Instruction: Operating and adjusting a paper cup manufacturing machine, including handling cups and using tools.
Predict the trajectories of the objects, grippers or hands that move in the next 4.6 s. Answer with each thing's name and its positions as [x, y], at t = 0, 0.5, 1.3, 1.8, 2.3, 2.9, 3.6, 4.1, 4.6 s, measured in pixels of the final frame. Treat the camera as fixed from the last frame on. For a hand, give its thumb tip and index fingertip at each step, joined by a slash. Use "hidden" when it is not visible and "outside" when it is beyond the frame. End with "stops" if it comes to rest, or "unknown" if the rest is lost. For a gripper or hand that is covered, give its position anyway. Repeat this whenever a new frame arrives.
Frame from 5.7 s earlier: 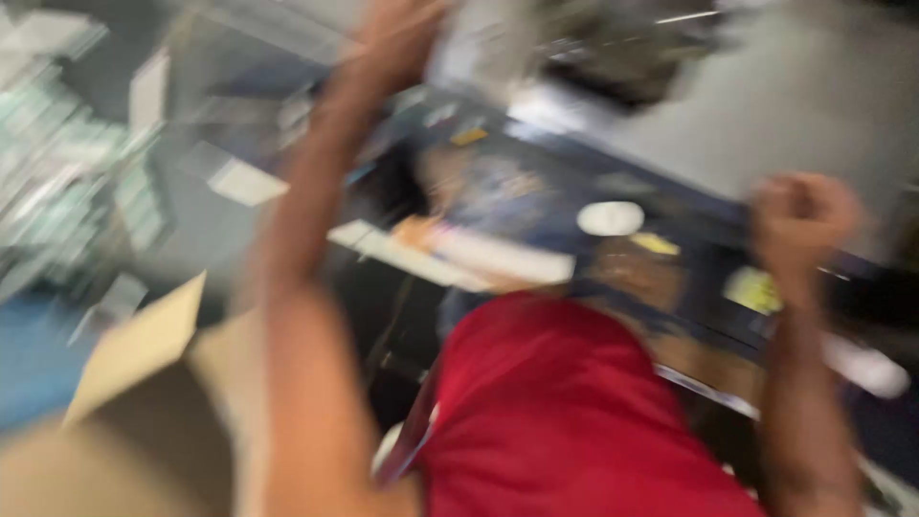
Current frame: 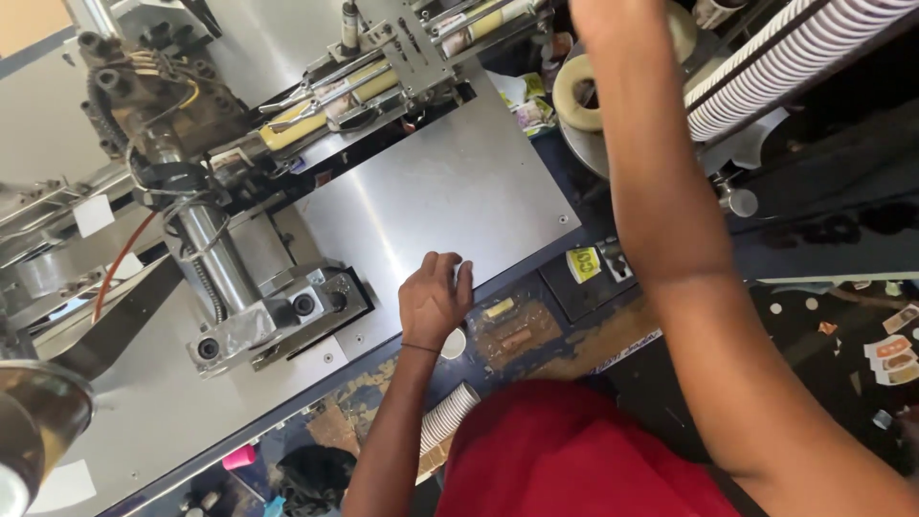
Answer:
steel open-ended wrench: hidden [494, 200] [486, 225] stops
left hand: [466, 263]/[457, 264] [467, 321]/[462, 322] [223, 479]/[241, 441] [254, 439]/[277, 446] [269, 431]/[278, 416] [267, 426]/[278, 422] [272, 424]/[268, 434] stops

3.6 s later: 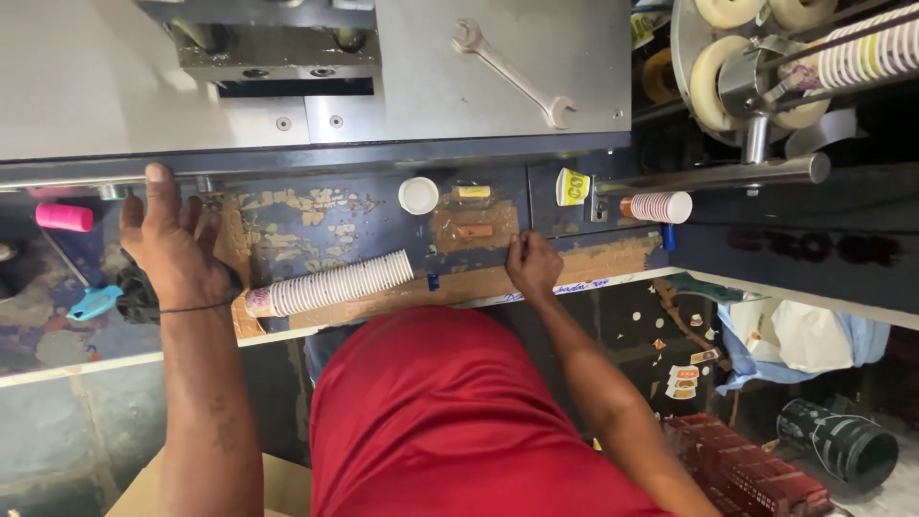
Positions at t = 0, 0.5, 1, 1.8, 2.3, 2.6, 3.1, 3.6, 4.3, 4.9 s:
left hand: [154, 176]/[133, 197] [159, 178]/[134, 200] [162, 182]/[127, 197] [156, 191]/[153, 178] [133, 168]/[122, 180] [145, 162]/[124, 194] [159, 171]/[142, 196] [161, 170]/[146, 194] [152, 166]/[149, 193] [147, 167]/[140, 192]
right hand: [515, 236]/[521, 240] [515, 237]/[521, 240] [515, 237]/[522, 241] [519, 238]/[525, 244] [521, 250]/[527, 247] [539, 266]/[545, 262] [531, 266]/[545, 260] [534, 266]/[549, 261] [534, 270]/[549, 263] [536, 275]/[549, 266]

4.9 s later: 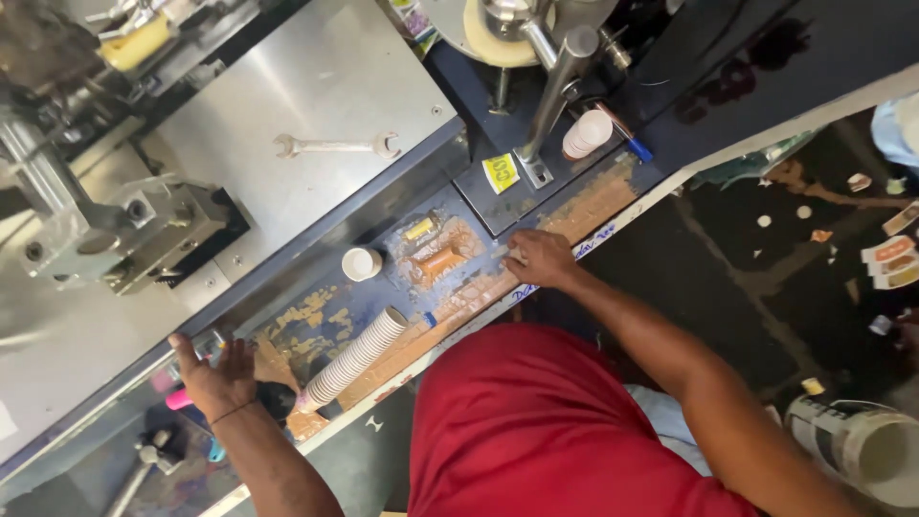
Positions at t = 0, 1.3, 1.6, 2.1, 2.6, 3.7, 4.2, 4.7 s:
paper cup with purple print: hidden [655, 70] [505, 264] [478, 260] [471, 265] [380, 276] [425, 274] [436, 226]
left hand: [174, 344]/[203, 357] [175, 340]/[203, 333] [179, 341]/[210, 341] [187, 337]/[208, 353] [188, 338]/[205, 355] [172, 343]/[200, 352] [171, 344]/[203, 339] [168, 339]/[201, 337]
right hand: [504, 262]/[514, 247] [658, 85]/[681, 75] [507, 269]/[516, 245] [482, 271]/[485, 239] [478, 275]/[479, 245] [423, 283]/[397, 241] [456, 273]/[434, 250] [454, 248]/[462, 199]

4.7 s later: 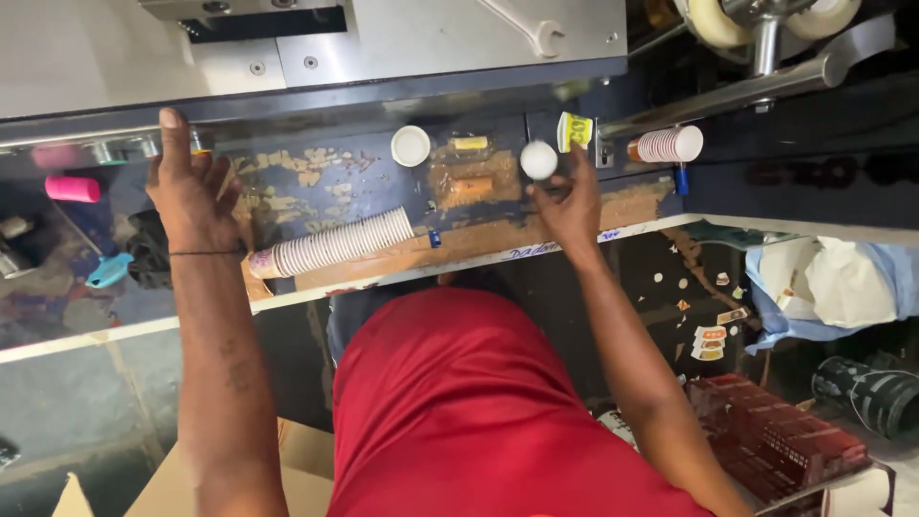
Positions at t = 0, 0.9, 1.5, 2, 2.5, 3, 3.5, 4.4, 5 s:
left hand: [163, 119]/[177, 136] [150, 132]/[163, 143] [142, 130]/[130, 164] [129, 131]/[134, 164] [128, 135]/[140, 165] [137, 129]/[144, 147] [163, 129]/[173, 135] [178, 137]/[165, 172] [182, 139]/[166, 177]
right hand: [530, 190]/[567, 147] [543, 225]/[558, 223] [545, 224]/[560, 220] [544, 224]/[559, 221] stops

